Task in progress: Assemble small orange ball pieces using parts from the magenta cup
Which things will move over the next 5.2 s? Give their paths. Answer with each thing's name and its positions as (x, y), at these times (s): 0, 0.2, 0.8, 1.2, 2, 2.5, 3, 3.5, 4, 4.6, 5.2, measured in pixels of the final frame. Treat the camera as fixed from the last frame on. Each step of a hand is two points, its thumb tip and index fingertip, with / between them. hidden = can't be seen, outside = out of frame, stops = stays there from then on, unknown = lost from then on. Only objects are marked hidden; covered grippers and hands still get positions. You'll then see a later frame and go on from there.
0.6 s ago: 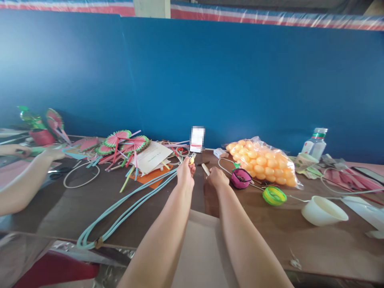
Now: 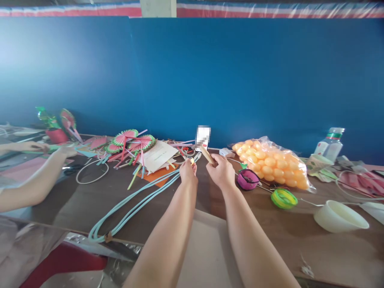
small orange ball piece: (193, 161) (191, 161) (191, 161) (190, 160) (191, 159) (191, 160) (191, 159) (192, 160) (192, 162) (200, 158) (206, 158)
wooden-handled hammer: (217, 168) (218, 172) (219, 173) (218, 172) (219, 171) (219, 173) (219, 171) (218, 172) (220, 174) (216, 181) (218, 182)
left hand: (188, 158)/(189, 160) (186, 158)/(187, 159) (186, 157)/(187, 158) (186, 157)/(186, 157) (186, 156)/(187, 157) (185, 157)/(187, 158) (187, 157)/(187, 158) (188, 157)/(189, 158) (189, 158)/(189, 160) (196, 156)/(197, 156) (208, 155)/(208, 154)
right hand: (211, 164)/(209, 156) (209, 168)/(205, 162) (209, 168)/(205, 162) (209, 167)/(206, 162) (211, 166)/(208, 161) (210, 168)/(206, 163) (210, 167)/(207, 161) (210, 166)/(207, 161) (211, 169)/(208, 165) (212, 167)/(210, 164) (209, 155)/(205, 153)

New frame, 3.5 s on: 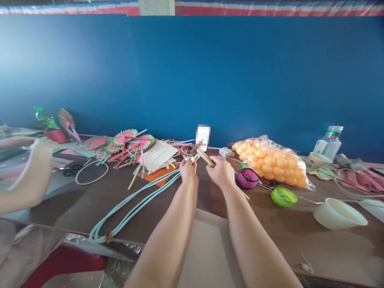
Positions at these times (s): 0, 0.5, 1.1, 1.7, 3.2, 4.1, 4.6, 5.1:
small orange ball piece: (192, 159) (192, 161) (200, 157) (206, 157) (207, 156) (208, 158) (207, 155) (211, 154)
wooden-handled hammer: (218, 170) (220, 172) (216, 179) stops
left hand: (188, 157)/(189, 157) (190, 157)/(189, 159) (196, 156)/(197, 155) (208, 154)/(208, 153) (209, 154)/(208, 151) (205, 153)/(206, 153) (208, 152)/(206, 149) (216, 155)/(211, 148)
right hand: (210, 165)/(207, 160) (211, 168)/(208, 164) (212, 166)/(210, 163) (209, 154)/(205, 152) (209, 154)/(206, 152) (211, 152)/(207, 157) (209, 154)/(207, 152) (215, 151)/(209, 150)

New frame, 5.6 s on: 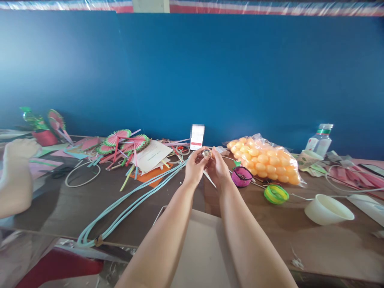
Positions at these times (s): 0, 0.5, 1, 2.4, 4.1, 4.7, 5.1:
left hand: (210, 155)/(206, 148) (212, 160)/(208, 150) (210, 158)/(207, 149) (204, 151)/(203, 148) (203, 152)/(203, 151) (203, 156)/(195, 147) (204, 157)/(198, 147)

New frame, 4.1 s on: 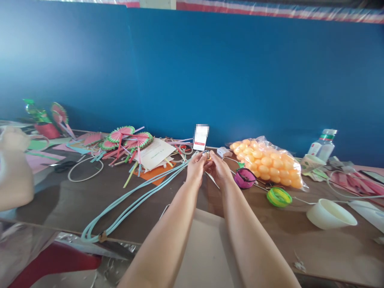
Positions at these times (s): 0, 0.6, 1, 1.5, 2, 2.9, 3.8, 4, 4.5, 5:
small orange ball piece: (206, 156) (206, 153) (207, 153) (208, 153) (209, 156) (196, 155) (189, 156) stops
wooden-handled hammer: (215, 183) (215, 183) (215, 183) (215, 183) (215, 183) (214, 180) (217, 169) stops
left hand: (208, 152)/(208, 151) (208, 156)/(201, 147) (209, 157)/(204, 147) (209, 158)/(207, 148) (211, 161)/(210, 151) (192, 152)/(194, 154) (185, 155)/(184, 155) stops

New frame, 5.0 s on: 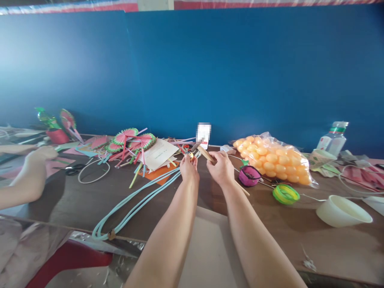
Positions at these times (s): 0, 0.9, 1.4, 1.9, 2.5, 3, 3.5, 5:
small orange ball piece: (191, 155) (190, 158) (195, 159) (196, 157) (198, 157) (199, 156) (199, 156) (205, 159)
wooden-handled hammer: (219, 167) (221, 178) (223, 184) (223, 184) (223, 184) (223, 184) (223, 184) hidden
left hand: (186, 155)/(187, 155) (185, 155)/(188, 156) (189, 156)/(191, 157) (191, 156)/(192, 156) (193, 154)/(195, 155) (194, 154)/(195, 155) (194, 154)/(196, 155) (204, 152)/(205, 156)
right hand: (210, 161)/(207, 154) (212, 171)/(210, 167) (218, 153)/(216, 151) (250, 175)/(251, 175) (249, 175)/(248, 176) (249, 174)/(247, 176) (236, 154)/(240, 154) (207, 156)/(210, 156)

